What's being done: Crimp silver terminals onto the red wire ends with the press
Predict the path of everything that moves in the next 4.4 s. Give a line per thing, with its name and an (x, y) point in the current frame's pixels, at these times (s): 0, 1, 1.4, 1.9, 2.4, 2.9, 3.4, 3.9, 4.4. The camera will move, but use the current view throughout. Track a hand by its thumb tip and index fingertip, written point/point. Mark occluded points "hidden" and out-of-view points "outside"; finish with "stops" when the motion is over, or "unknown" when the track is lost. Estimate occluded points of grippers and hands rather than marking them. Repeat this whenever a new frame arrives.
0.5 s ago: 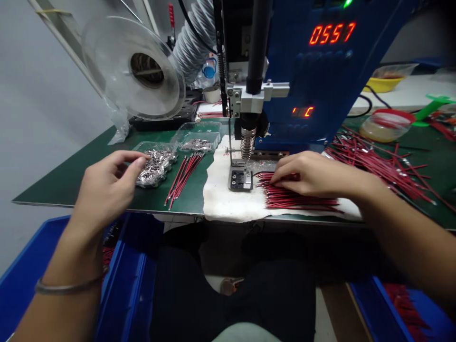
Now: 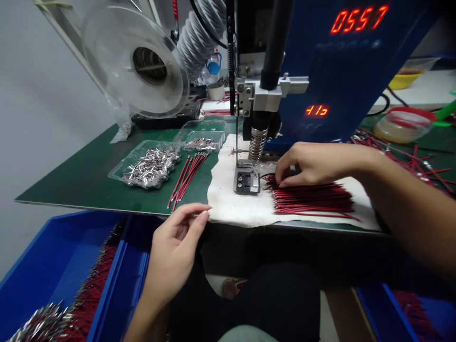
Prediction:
left hand: (208, 216)/(209, 211) (249, 166)/(242, 166) (250, 166)/(243, 168) (251, 167)/(246, 171) stops
right hand: (282, 184)/(281, 190) (263, 174)/(260, 178) (261, 173)/(262, 177) stops

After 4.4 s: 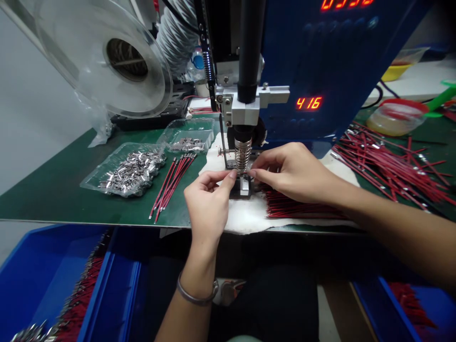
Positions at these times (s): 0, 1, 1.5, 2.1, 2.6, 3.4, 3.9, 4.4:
right hand: (252, 172)/(253, 180) (252, 173)/(251, 179) (253, 176)/(250, 178) (261, 184)/(254, 181) (270, 177)/(262, 181) (268, 177)/(262, 183) (255, 176)/(249, 179) (255, 176)/(250, 179)

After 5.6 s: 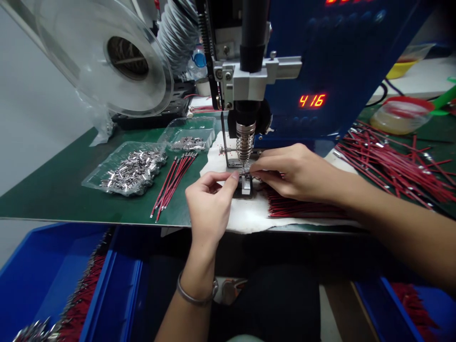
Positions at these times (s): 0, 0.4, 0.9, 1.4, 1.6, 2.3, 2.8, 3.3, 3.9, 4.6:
red wire: (272, 173) (272, 175) (272, 175) (272, 177) (271, 176) (272, 176) (271, 177) (274, 180) (261, 182) (262, 187)
small silver terminal: (242, 175) (241, 175) (241, 174) (240, 174) (240, 174) (240, 174) (240, 174) (236, 173) (238, 184) (223, 188)
left hand: (239, 172)/(236, 179) (239, 172)/(235, 178) (239, 173)/(235, 179) (237, 173)/(235, 178) (237, 173)/(235, 177) (238, 173)/(234, 178) (238, 172)/(235, 179) (228, 171)/(227, 177) (237, 176)/(239, 181) (268, 193)/(272, 202)
right hand: (259, 176)/(254, 179) (260, 177)/(255, 179) (261, 176)/(257, 179) (261, 176)/(257, 179) (260, 176)/(257, 178) (260, 176)/(256, 179) (260, 176)/(256, 179) (262, 178)/(257, 181) (264, 183)/(257, 182) (262, 188)/(258, 182)

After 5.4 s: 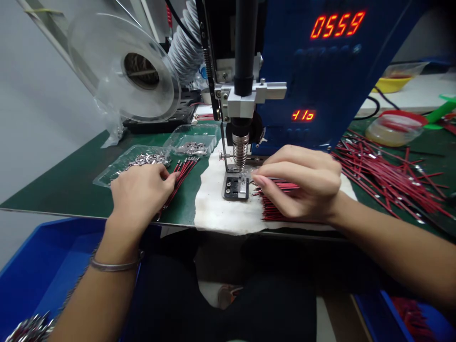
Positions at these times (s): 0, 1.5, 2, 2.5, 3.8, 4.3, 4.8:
left hand: (179, 173)/(166, 182) (155, 216)/(139, 219) (162, 213)/(141, 219) (136, 167)/(129, 167) unknown
right hand: (257, 179)/(257, 183) (251, 187)/(253, 188) (256, 188)/(258, 190) (280, 182)/(276, 182) (275, 187)/(271, 190) stops

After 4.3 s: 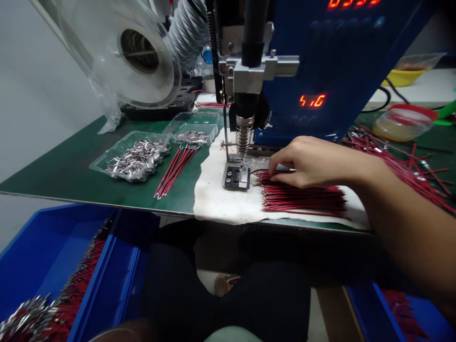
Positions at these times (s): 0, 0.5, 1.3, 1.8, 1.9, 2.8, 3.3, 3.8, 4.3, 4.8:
small silver terminal: hidden (88, 254) (210, 178) (236, 163) stops
right hand: (276, 175)/(270, 180) (273, 175)/(270, 178) (260, 168)/(253, 170) (251, 167)/(248, 167) stops

